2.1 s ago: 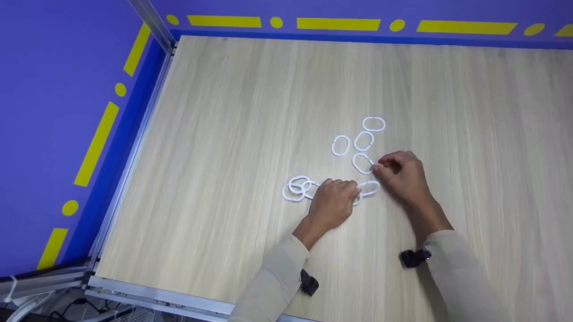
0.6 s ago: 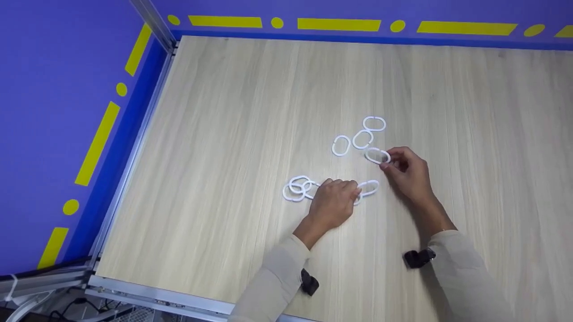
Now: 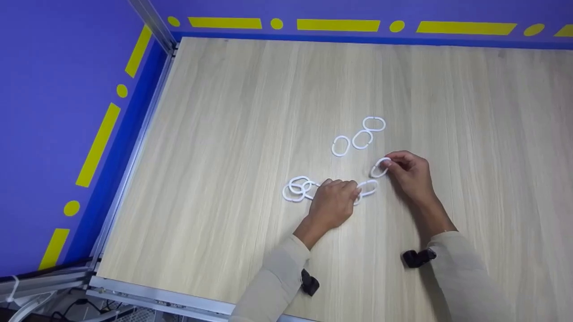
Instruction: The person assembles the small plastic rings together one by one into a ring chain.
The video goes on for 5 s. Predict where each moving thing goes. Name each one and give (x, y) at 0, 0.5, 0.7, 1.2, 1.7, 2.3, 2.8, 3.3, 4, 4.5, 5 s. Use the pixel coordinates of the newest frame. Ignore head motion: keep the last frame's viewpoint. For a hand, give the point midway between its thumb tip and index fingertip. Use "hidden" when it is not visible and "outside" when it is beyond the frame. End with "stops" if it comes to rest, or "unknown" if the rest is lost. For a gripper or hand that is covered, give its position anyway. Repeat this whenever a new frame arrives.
white plastic ring: (381, 167) (374, 176) (372, 177) (374, 178) (374, 179) (374, 187) (378, 180) (374, 184) (372, 187) stops
left hand: (357, 196) (357, 196) (357, 197) (357, 196) (357, 197) (357, 197) (353, 190) (351, 184) (363, 194) stops
right hand: (386, 163) (378, 173) (376, 177) (377, 181) (377, 181) (377, 182) (386, 180) (382, 185) (381, 187) (386, 172) (386, 143)

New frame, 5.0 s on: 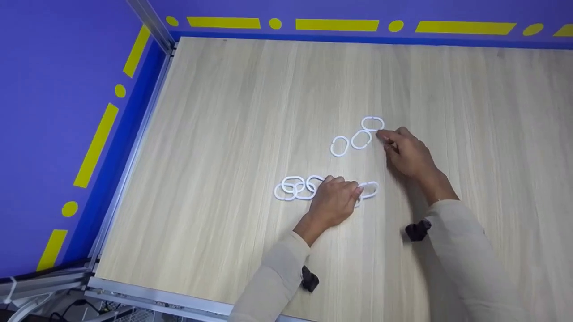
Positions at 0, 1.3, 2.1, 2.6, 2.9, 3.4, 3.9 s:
white plastic ring: (372, 124) (396, 158) (379, 175) (372, 181) (383, 183) (379, 186) hidden
right hand: (385, 143) (398, 165) (390, 179) (385, 184) stops

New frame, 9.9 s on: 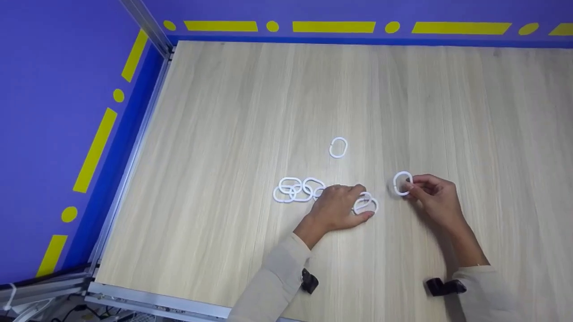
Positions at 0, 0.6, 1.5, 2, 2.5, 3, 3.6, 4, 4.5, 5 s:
white plastic ring chain: (314, 190) (313, 191) (313, 192) (310, 191) (311, 191) (312, 191) (311, 191) (311, 191) (310, 192) (301, 191)
white plastic ring: hidden hidden hidden hidden hidden hidden (356, 208) (357, 207) (358, 206) (349, 194)
white plastic ring: (365, 206) (360, 201) (371, 195) (367, 188) (366, 185) (371, 193) (365, 202) (367, 198) (367, 196) (366, 188)
white plastic ring: (403, 183) (402, 183) (401, 181) (400, 181) (401, 181) (400, 181) (388, 186) (377, 189) (372, 189) (386, 179)
left hand: (370, 206) (369, 205) (373, 201) (369, 189) (369, 193) (369, 199) (367, 196) (364, 196) (364, 197) (352, 183)
right hand: (409, 188) (409, 188) (407, 186) (408, 187) (408, 186) (407, 187) (395, 190) (384, 191) (382, 191) (391, 185)

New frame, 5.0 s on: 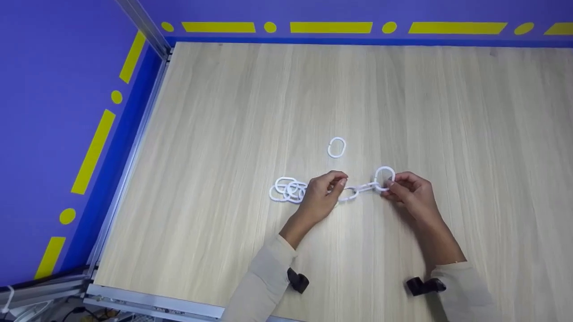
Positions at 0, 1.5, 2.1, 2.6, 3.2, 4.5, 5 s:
white plastic ring chain: (300, 191) (314, 190) stops
white plastic ring: (364, 188) (365, 204) stops
white plastic ring: (384, 178) (377, 192) (376, 193) (376, 193) (376, 193) (376, 193) (373, 189)
white plastic ring: (337, 147) (337, 147) (347, 146) (384, 145) (379, 150) (382, 181) (386, 176)
left hand: (350, 183) (366, 197) stops
right hand: (389, 184) (377, 159) (367, 151) (395, 149) (385, 154) (382, 173) (390, 172)

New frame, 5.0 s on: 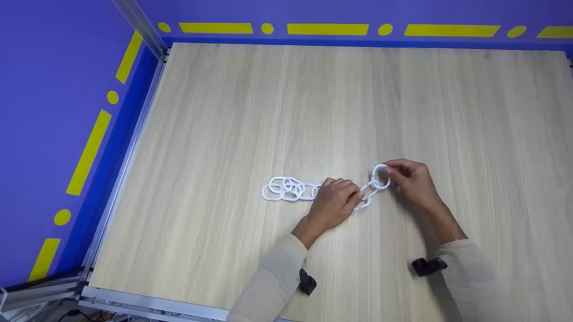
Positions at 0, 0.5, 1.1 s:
white plastic ring chain: (311, 191) (333, 163) hidden
white plastic ring: (361, 203) (364, 163) hidden
white plastic ring: (369, 190) (385, 163) hidden
white plastic ring: (381, 176) (405, 160) hidden
left hand: (364, 197) (313, 168) unknown
right hand: (386, 172) (415, 161) unknown

